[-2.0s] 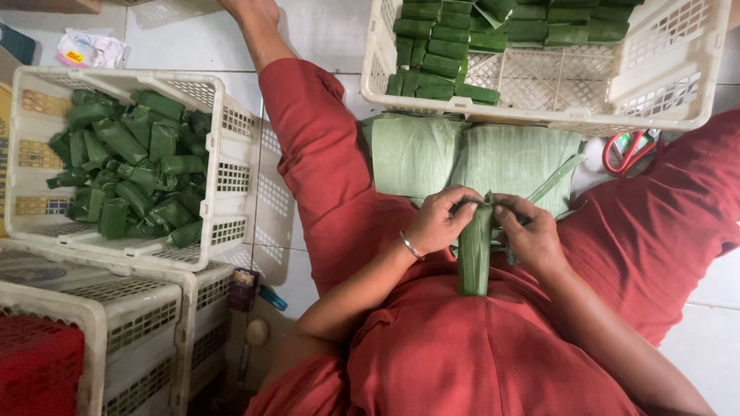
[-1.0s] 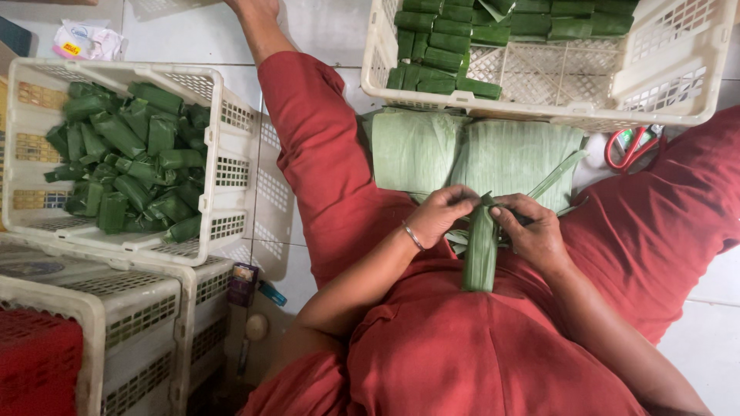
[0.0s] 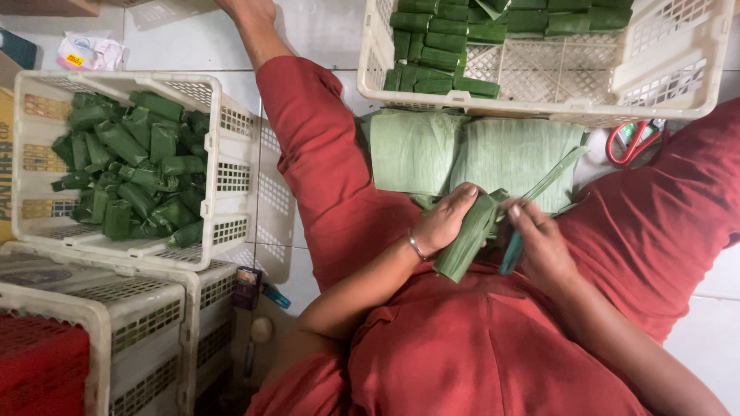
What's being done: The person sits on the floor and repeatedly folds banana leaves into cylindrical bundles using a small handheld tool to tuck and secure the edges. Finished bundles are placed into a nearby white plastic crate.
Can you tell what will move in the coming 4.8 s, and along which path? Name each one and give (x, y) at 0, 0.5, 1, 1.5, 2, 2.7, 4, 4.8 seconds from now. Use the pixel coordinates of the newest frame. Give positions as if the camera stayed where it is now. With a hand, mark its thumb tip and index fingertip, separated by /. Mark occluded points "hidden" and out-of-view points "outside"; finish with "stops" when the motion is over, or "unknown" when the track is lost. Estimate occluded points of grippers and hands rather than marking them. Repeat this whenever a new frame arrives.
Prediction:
rolled banana leaf bundle: (468, 238) (453, 254) (445, 258) (466, 225) (491, 233) (474, 261) (478, 251) (456, 249)
small teal stapler: (512, 248) (500, 234) (490, 236) (536, 212) (535, 239) (516, 243) (516, 236) (492, 243)
left hand: (471, 189)/(484, 203) (483, 219)/(477, 216) (484, 226)/(474, 221) (463, 188)/(486, 192) (489, 244)/(482, 201) (470, 239)/(474, 232) (472, 220)/(482, 224) (465, 222)/(465, 223)
right hand: (512, 213)/(498, 211) (483, 250)/(491, 211) (482, 245)/(498, 231) (509, 211)/(516, 187) (511, 234)/(513, 222) (493, 229)/(492, 223) (493, 225)/(494, 224) (475, 262)/(486, 217)

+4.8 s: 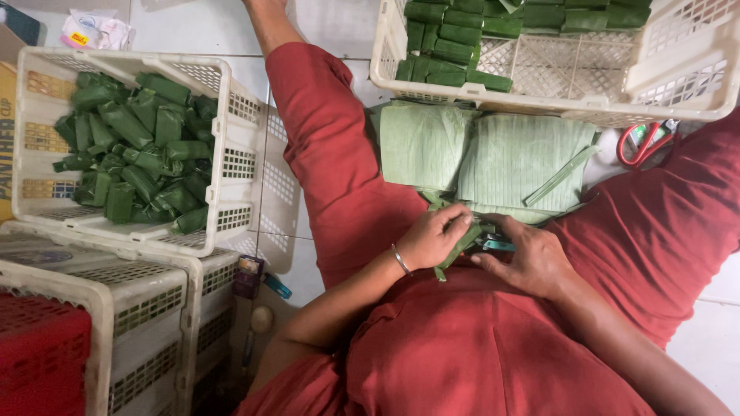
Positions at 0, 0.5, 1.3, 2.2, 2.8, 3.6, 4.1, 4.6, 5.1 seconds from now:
rolled banana leaf bundle: (460, 245) (454, 253) (202, 136) hidden hidden hidden hidden hidden hidden
small teal stapler: (496, 240) (484, 242) (536, 202) (525, 204) (518, 205) (519, 204) (510, 226) (559, 18) (512, 26)
narrow banana leaf piece: hidden hidden hidden (437, 124) (494, 170) (501, 179) (492, 186) (482, 189) (489, 212)
left hand: (470, 219)/(470, 220) (476, 232)/(472, 232) (227, 164)/(237, 131) (444, 141)/(439, 137) (463, 153)/(465, 144) (488, 165)/(486, 170) (484, 171)/(482, 180) (476, 175)/(469, 183) (482, 196)/(471, 206)
right hand: (478, 259)/(491, 214) (476, 255)/(497, 241) (528, 204)/(526, 196) (512, 196)/(516, 194) (499, 182)/(496, 176) (495, 194)/(490, 190) (489, 197)/(486, 202) (550, 13)/(546, 7) (502, 44)/(530, 10)

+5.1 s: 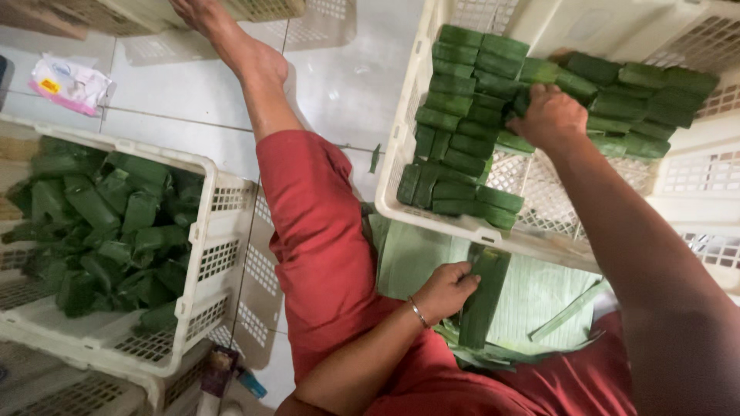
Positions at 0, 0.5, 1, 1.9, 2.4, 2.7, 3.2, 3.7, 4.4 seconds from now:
small teal stapler: (519, 104) (545, 229) hidden hidden (514, 290) (521, 283) (529, 273) (533, 270) (514, 290)
narrow banana leaf piece: (483, 296) (484, 277) (489, 267) (493, 272) (486, 279) (499, 244) (512, 236) (512, 244) hidden
small green leaf roll: (534, 104) (523, 223) (492, 262) (493, 276) (485, 280) (499, 244) (512, 236) (512, 244) hidden
banana leaf wrapper: (419, 259) (419, 259) (419, 259) (419, 259) (419, 259) (419, 259) (427, 248) (434, 268) (539, 395)
left hand: (478, 278)/(465, 285) (473, 257)/(483, 258) (486, 251)/(491, 248) (490, 258)/(497, 263) (491, 284)/(476, 274) (464, 241)/(450, 240) (461, 221)/(451, 213) (456, 219)/(454, 217) (484, 289)/(485, 264)
right hand: (507, 121)/(538, 91) (529, 240)/(542, 207) (513, 296)/(512, 281) (495, 299)/(499, 283) (492, 295)/(494, 276) (506, 250)/(507, 240) (517, 241)/(522, 232) (515, 250)/(524, 237) (488, 287)/(484, 266)

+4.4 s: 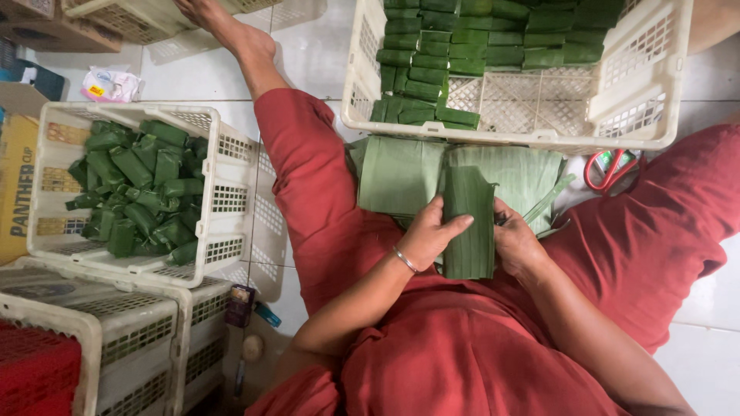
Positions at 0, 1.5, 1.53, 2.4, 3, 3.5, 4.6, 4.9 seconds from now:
small teal stapler: (499, 220) (502, 251) (501, 252) (503, 264) (511, 251) (512, 247) (478, 266) (475, 264)
banana leaf wrapper: (468, 223) (442, 239) (442, 242) (432, 271) (445, 271) (442, 270) (406, 277) (411, 280)
left hand: (468, 218)/(468, 197) (463, 232)/(462, 209) (463, 234)/(463, 211) (454, 233)/(460, 228) (462, 226)/(469, 227) (473, 224)/(473, 228) (462, 246)/(461, 246) (465, 249)/(463, 250)
right hand: (474, 220)/(470, 204) (486, 223)/(483, 210) (487, 221)/(482, 210) (484, 232)/(480, 227) (488, 239)/(486, 233) (489, 227)/(488, 227) (462, 278)/(475, 247) (465, 276)/(478, 255)

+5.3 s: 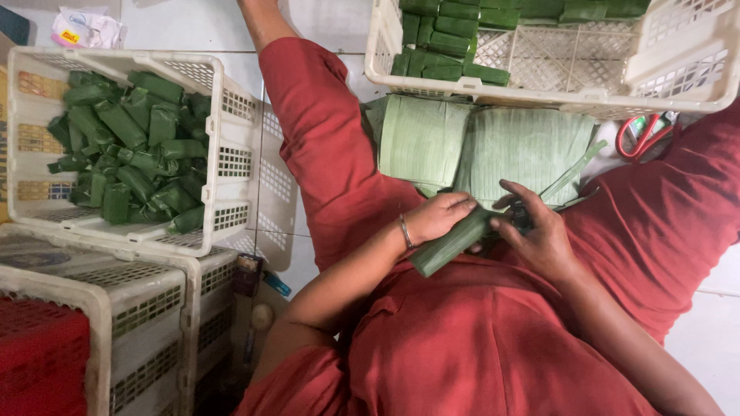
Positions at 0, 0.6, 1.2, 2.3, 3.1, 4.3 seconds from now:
small teal stapler: (519, 216) (534, 230) (520, 233) (525, 241) (519, 231) (502, 225)
banana leaf wrapper: (453, 242) (485, 227) (478, 252) (482, 256) (461, 238) (402, 202)
left hand: (474, 203)/(484, 212) (493, 226)/(480, 183) (475, 225)/(481, 220) (492, 234)/(486, 227) (469, 205)/(472, 209) (389, 174)/(400, 173)
right hand: (498, 222)/(506, 185) (508, 227)/(513, 211) (497, 224)/(495, 215) (503, 232)/(507, 223) (500, 235)/(518, 196) (487, 227)/(494, 204)

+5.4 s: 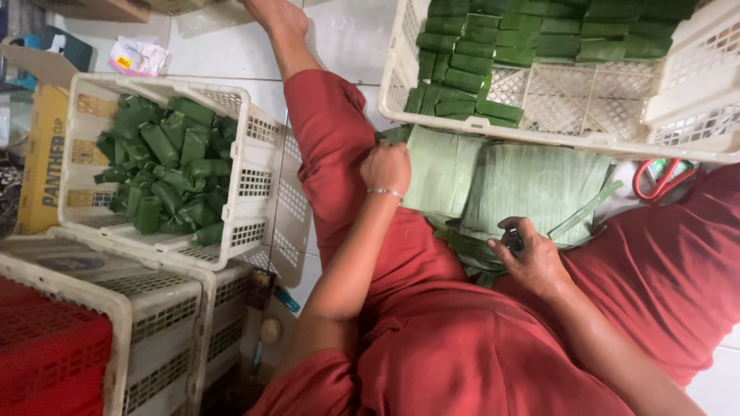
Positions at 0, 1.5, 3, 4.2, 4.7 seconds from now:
small teal stapler: (512, 239) (524, 218) (600, 102) hidden (575, 73)
pale banana leaf sheets: (441, 171) (446, 195) (454, 186) stops
dark green banana leaf strip: (393, 138) (395, 149) (486, 216) (490, 226) (499, 237)
left hand: (405, 150)/(402, 154) (398, 177)/(419, 170) (479, 207)/(475, 212) (485, 218)/(480, 224) (491, 226)/(488, 233)
right hand: (493, 243)/(508, 226) (502, 214)/(508, 200) (586, 88)/(578, 84) (574, 93)/(578, 76) (568, 91)/(570, 69)

